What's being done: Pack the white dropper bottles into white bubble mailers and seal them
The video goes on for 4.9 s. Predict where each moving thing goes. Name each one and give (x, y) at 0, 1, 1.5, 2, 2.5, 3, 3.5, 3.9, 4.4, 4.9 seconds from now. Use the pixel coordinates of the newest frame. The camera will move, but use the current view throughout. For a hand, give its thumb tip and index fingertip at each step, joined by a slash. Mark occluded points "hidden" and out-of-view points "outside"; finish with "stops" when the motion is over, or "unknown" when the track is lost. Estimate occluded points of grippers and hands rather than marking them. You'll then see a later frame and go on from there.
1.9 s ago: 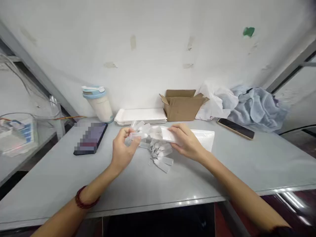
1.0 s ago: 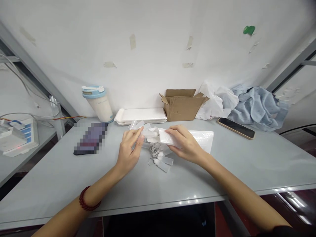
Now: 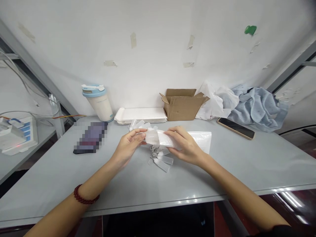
white bubble mailer: (187, 138) (185, 140) (178, 140) (181, 144) (175, 141) (171, 142) (169, 144) (167, 143) (173, 140) (177, 136)
left hand: (146, 133)/(147, 131) (156, 144)/(152, 146) (155, 144)/(148, 147) (156, 144)/(145, 149) (160, 149)/(157, 155) (154, 150)/(148, 153) (151, 152)/(143, 156) (154, 145)/(153, 152) (153, 149)/(158, 144) (156, 144)/(161, 145)
right hand: (169, 145)/(164, 134) (166, 149)/(160, 138) (167, 146)/(161, 129) (164, 150)/(155, 135) (164, 148)/(157, 138) (161, 154)/(153, 149) (159, 156)/(152, 151) (163, 149)/(156, 143) (163, 151)/(158, 143) (166, 143)/(169, 131)

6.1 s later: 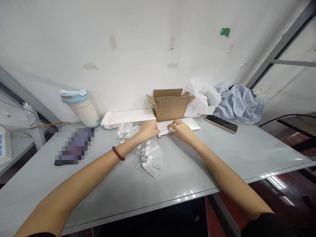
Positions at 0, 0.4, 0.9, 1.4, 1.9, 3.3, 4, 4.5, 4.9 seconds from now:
white bubble mailer: (128, 117) (127, 117) (126, 115) (137, 116) (146, 123) (166, 140) (164, 134) (175, 131) (175, 133)
white dropper bottle: hidden hidden hidden hidden hidden hidden hidden (148, 148) (141, 137)
left hand: (157, 131)/(157, 131) (142, 119)/(141, 118) (137, 116)/(141, 117) (152, 130)/(152, 133) (129, 127)/(131, 125) (146, 141)/(144, 147) (141, 136)/(140, 147) (143, 152)/(140, 157) (133, 137)/(131, 142)
right hand: (172, 132)/(168, 128) (170, 134)/(168, 129) (168, 135)/(168, 128) (160, 134)/(156, 123) (169, 131)/(159, 122) (156, 152)/(148, 133) (161, 138)/(155, 131) (167, 132)/(164, 122) (166, 137)/(161, 127)

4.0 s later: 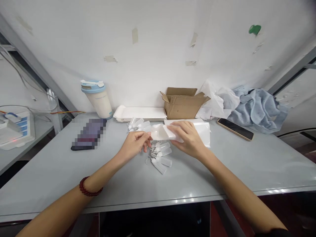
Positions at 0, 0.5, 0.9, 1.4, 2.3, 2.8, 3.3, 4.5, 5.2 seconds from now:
white bubble mailer: (182, 132) (192, 130) (190, 133) (188, 138) (186, 135) (191, 130) (190, 131) (185, 140) (190, 130)
white dropper bottle: hidden (158, 145) (154, 133) (155, 139) hidden hidden hidden hidden hidden
white dropper bottle: hidden hidden hidden hidden hidden (159, 144) (152, 136) hidden hidden
left hand: (153, 132)/(151, 143) (153, 148)/(150, 153) (146, 132)/(144, 136) (147, 134)/(145, 139) (150, 135)/(151, 134) (153, 145)/(151, 151) (144, 133)/(142, 139) (155, 145)/(161, 142) (154, 157)/(154, 158)
right hand: (173, 137)/(167, 128) (179, 131)/(176, 121) (176, 136)/(173, 126) (172, 142)/(167, 130) (171, 140)/(167, 128) (176, 131)/(175, 119) (175, 134)/(173, 121) (168, 145)/(162, 132) (175, 133)/(175, 120)

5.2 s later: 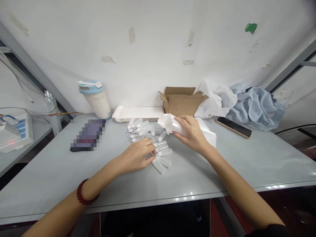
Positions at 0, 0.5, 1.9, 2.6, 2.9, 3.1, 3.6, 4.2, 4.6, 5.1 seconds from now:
white bubble mailer: (189, 129) (189, 129) (180, 143) (179, 141) (178, 144) (178, 145) (182, 142) stops
left hand: (154, 156)/(154, 157) (152, 152)/(152, 155) (154, 141)/(155, 142) (153, 136)/(155, 137) (149, 134)/(153, 134) (150, 135)/(152, 134) (149, 136)/(152, 128) (157, 149)/(164, 137) (152, 148)/(163, 143) (149, 140)/(156, 139)
right hand: (174, 132)/(173, 120) (173, 132)/(173, 119) (164, 150)/(157, 136) (166, 145)/(161, 130) (166, 146)/(158, 131) (167, 145)/(156, 135) (169, 141)/(160, 135) (169, 142)/(161, 136) (167, 142)/(160, 139) (169, 143)/(162, 144)

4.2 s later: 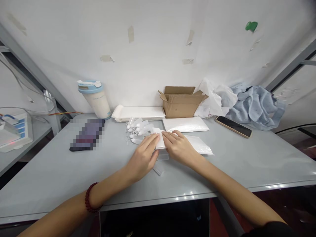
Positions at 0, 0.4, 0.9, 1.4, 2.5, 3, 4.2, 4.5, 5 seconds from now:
white bubble mailer: (183, 144) (179, 144) (181, 144) (193, 131) (191, 124) (190, 122) stops
white bubble mailer: (138, 112) (138, 112) (138, 112) (138, 112) (138, 112) (137, 112) (140, 116) (145, 125) (152, 124)
left hand: (156, 149)/(163, 137) (151, 148)/(163, 142) (148, 140)/(156, 139) (161, 136)/(158, 140) (169, 125)/(167, 129) (151, 115)/(150, 115) (153, 122)/(154, 126) (164, 138)/(164, 140) (130, 121)/(130, 119)
right hand: (169, 141)/(161, 136) (166, 142)/(160, 139) (168, 142)/(162, 143) (171, 131)/(169, 123) (183, 128)/(181, 124) (181, 130)/(181, 123) (172, 130)/(177, 117) (172, 131)/(166, 128) (179, 128)/(172, 127)

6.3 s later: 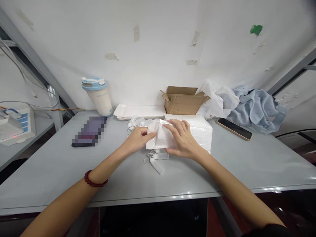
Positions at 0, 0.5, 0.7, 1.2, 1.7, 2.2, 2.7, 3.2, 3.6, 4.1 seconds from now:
white bubble mailer: (181, 136) (178, 136) (180, 134) (189, 128) (188, 129) (186, 132) (184, 136) (188, 128) stops
white dropper bottle: (161, 156) (161, 156) (161, 156) (162, 156) (162, 141) (155, 130) hidden hidden hidden hidden
white dropper bottle: hidden hidden hidden (163, 152) (163, 152) (163, 152) (163, 152) (163, 152) (163, 154) (163, 141)
left hand: (158, 133)/(153, 141) (154, 132)/(148, 140) (153, 130)/(145, 140) (151, 155)/(150, 157) (152, 136)/(151, 139) (148, 127)/(148, 131) (155, 135)/(155, 138) (151, 144)/(151, 148) (150, 150)/(150, 157) (153, 136)/(153, 139)
right hand: (165, 147)/(164, 126) (167, 141)/(163, 130) (169, 139)/(166, 130) (176, 132)/(174, 122) (175, 133)/(172, 124) (172, 136)/(169, 127) (169, 140)/(165, 131) (176, 132)/(173, 122) stops

